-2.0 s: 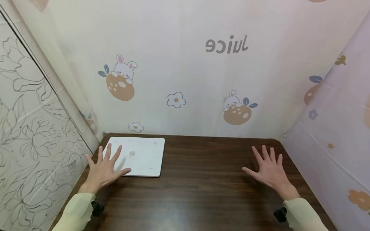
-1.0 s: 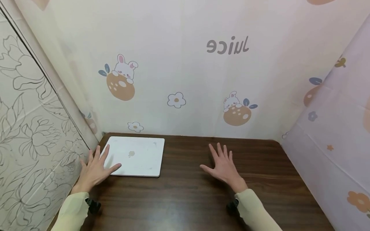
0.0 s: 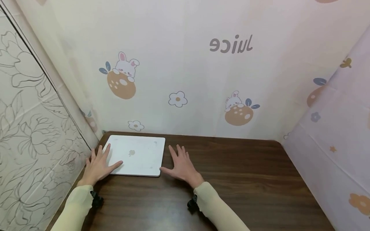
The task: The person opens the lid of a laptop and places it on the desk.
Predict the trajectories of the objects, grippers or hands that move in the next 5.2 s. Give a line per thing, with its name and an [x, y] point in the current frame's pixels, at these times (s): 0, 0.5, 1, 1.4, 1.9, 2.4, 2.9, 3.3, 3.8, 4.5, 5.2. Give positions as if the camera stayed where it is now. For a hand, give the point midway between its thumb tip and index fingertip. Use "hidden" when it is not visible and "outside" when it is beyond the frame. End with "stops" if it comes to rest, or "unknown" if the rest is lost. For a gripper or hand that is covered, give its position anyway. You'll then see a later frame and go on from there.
silver laptop: [132, 154] [132, 154] [132, 154] [132, 154] [132, 154] [134, 155] [137, 156] hidden hidden [143, 158] [145, 159]
left hand: [119, 153] [121, 154] [120, 154] [122, 155] [123, 157] [126, 160] [130, 161] unknown
right hand: [170, 157] [160, 160] [156, 160] [154, 161] [154, 162] stops

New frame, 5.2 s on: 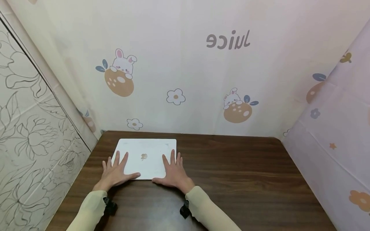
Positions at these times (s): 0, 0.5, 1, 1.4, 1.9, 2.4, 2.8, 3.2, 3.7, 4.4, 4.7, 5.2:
silver laptop: [144, 158] [146, 158] [146, 157] [146, 157] [147, 159] [150, 160] [153, 161] [155, 161] [158, 162] [163, 163] [165, 163] [168, 163]
right hand: [163, 168] [165, 169] [163, 166] [163, 163] [165, 165] [168, 166] [171, 167] [173, 167] [176, 168] [182, 169] [184, 169] [187, 169]

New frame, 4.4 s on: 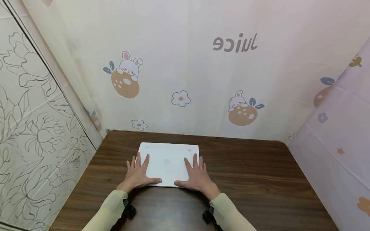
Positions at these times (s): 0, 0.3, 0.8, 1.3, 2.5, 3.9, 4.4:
silver laptop: [167, 164] [169, 164] [172, 164] [175, 165] hidden hidden hidden

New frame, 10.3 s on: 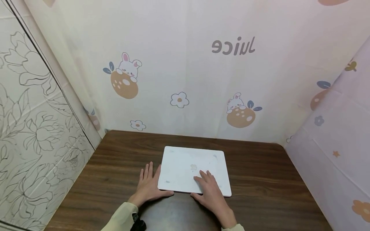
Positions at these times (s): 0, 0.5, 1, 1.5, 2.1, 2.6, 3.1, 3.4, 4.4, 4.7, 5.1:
right hand: [198, 188] [199, 188] [199, 189] [200, 189] [201, 187] [201, 183] [201, 179] [202, 176] [203, 168] stops

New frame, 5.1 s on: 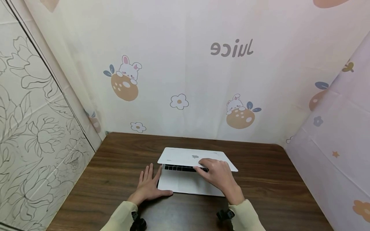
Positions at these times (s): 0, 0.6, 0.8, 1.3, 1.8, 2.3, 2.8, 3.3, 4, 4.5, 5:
right hand: [202, 168] [202, 166] [202, 165] [202, 165] [202, 164] [202, 161] [203, 158] [203, 157] [202, 155] [202, 151] [202, 148]

